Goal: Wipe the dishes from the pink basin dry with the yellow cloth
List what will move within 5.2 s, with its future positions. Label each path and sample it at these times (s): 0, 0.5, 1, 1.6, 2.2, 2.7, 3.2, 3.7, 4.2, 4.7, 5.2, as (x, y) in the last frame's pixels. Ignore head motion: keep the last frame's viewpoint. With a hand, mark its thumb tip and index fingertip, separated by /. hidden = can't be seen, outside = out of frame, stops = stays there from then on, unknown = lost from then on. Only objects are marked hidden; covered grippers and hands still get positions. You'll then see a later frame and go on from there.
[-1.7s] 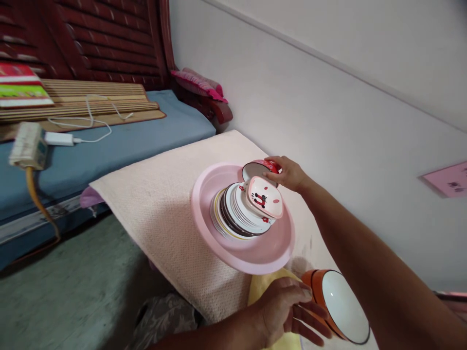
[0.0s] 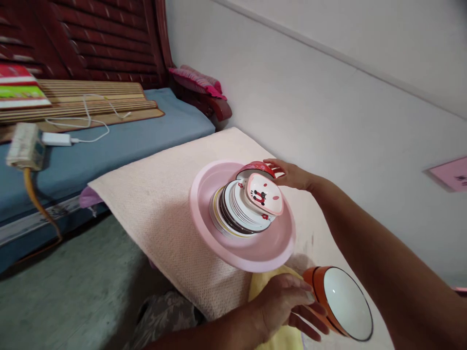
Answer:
orange bowl with white inside: (344, 302) (344, 302) (348, 304) (367, 349) (234, 283) (221, 216) (214, 177) (218, 189) (216, 189) stops
orange bowl with white inside: (309, 281) (309, 281) (309, 281) (309, 281) (309, 281) (309, 281) (309, 281) (309, 281) (309, 281) (313, 285) (325, 309)
left hand: (315, 301)/(321, 297) (316, 294)/(317, 294) (328, 302)/(318, 297) (328, 332)/(311, 300) (216, 285)/(214, 258) unknown
right hand: (268, 182)/(263, 163) (344, 231)/(341, 226) (353, 292)/(353, 297) (374, 342)/outside outside outside outside outside outside (350, 326)/(336, 326) (353, 349)/(342, 323)

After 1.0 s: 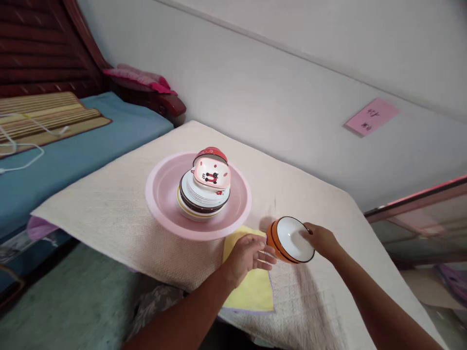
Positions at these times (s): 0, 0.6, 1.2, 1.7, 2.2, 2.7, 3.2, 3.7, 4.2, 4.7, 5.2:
orange bowl with white inside: (294, 239) (296, 261) (182, 250) (170, 203) (163, 172) (171, 182) (170, 182) (166, 180) stops
orange bowl with white inside: (272, 240) (272, 240) (272, 240) (272, 240) (272, 240) (272, 240) (272, 240) (280, 238) (289, 252) (279, 256) (278, 232)
left hand: (266, 240)/(266, 241) (263, 258)/(260, 245) (165, 255)/(171, 238) unknown
right hand: (300, 230)/(301, 235) (305, 256)/(307, 264) (259, 310)/(247, 292) (259, 328)/(253, 311) (255, 322)/(249, 305) (256, 321)/(251, 308) (266, 326)/(257, 311) (299, 255)/(293, 259) (300, 269)/(295, 255) (312, 270)/(295, 253) (294, 226)/(287, 231)

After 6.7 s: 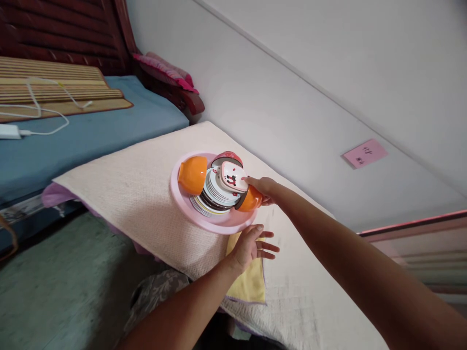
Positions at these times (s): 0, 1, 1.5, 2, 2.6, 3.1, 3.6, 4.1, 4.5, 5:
left hand: (261, 225)/(265, 227) (229, 182)/(236, 179) unknown
right hand: (242, 179)/(251, 189) (240, 184)/(249, 191) (240, 185)/(251, 192) (245, 181)/(248, 193) (254, 181)/(254, 194) (258, 193)/(265, 189) (263, 210)/(265, 201) (273, 235)/(272, 226) (271, 257)/(265, 249) (271, 259)/(269, 251)

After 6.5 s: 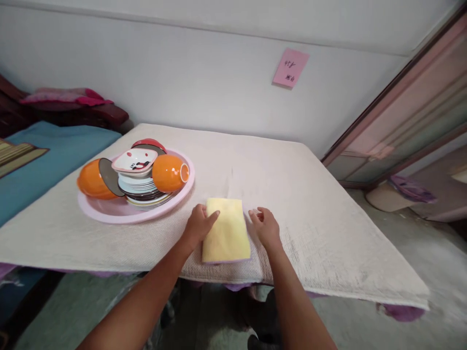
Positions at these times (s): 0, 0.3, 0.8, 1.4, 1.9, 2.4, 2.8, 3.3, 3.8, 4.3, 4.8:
left hand: (220, 213)/(214, 214) (226, 214)/(220, 225) (214, 198)/(215, 218) (182, 171)/(206, 199) (181, 170)/(201, 197) (182, 172)/(201, 199) (182, 170)/(202, 198) (184, 167)/(205, 196) (189, 170)/(205, 198) (186, 169)/(201, 198) (184, 170)/(200, 198)
right hand: (252, 211)/(255, 210) (252, 209)/(248, 218) (257, 198)/(241, 215) (303, 178)/(260, 199) (288, 176)/(254, 198) (288, 177)/(254, 200) (288, 176)/(254, 199) (283, 175)/(252, 199) (283, 175)/(252, 198) (273, 169)/(241, 194) (262, 171)/(234, 195)

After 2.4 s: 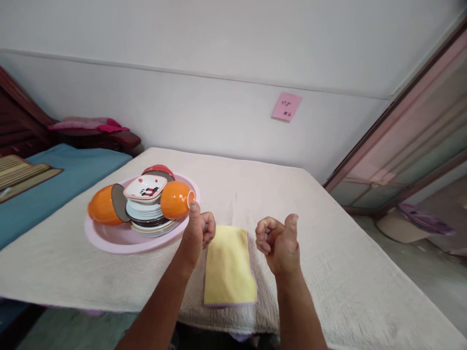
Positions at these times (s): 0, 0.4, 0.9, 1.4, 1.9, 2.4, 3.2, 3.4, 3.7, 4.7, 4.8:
left hand: (193, 204)/(209, 231) (193, 202)/(210, 230) (195, 200)/(213, 229) (199, 202)/(213, 230) (197, 201)/(210, 230) (194, 201)/(209, 231) (196, 200)/(212, 228) (201, 199)/(216, 228) (210, 200)/(224, 229) (200, 200)/(213, 229) (198, 201)/(212, 229)
right hand: (296, 214)/(263, 235) (296, 213)/(262, 234) (291, 212)/(261, 234) (291, 211)/(261, 232) (281, 205)/(250, 227) (270, 206)/(242, 228) (270, 206)/(243, 228) (269, 206)/(244, 228) (279, 208)/(254, 230) (264, 207)/(243, 230) (264, 208)/(242, 230)

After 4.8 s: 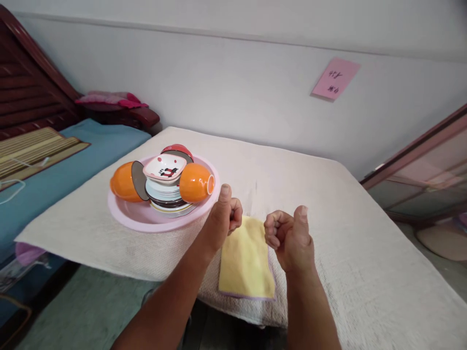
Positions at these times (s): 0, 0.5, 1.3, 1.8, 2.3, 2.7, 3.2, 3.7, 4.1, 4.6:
orange bowl with white inside: (197, 183) (197, 183) (197, 183) (197, 183) (196, 181) (196, 180) (194, 183) (197, 183) (224, 191) (272, 205)
left hand: (224, 187)/(236, 221) (221, 190)/(232, 223) (214, 191)/(210, 209) (184, 192)/(180, 188) (186, 190)/(184, 186) (190, 184)/(188, 186) (185, 183)/(188, 198) (187, 182)/(189, 197) (229, 214)/(226, 219) (242, 207)/(241, 210)
right hand: (304, 204)/(271, 227) (297, 205)/(266, 228) (247, 210)/(241, 215) (225, 209)/(223, 214) (204, 199)/(213, 183) (202, 197)/(207, 182) (202, 199)/(205, 183) (207, 198)/(212, 184) (248, 192)/(237, 189) (274, 218)/(275, 207)

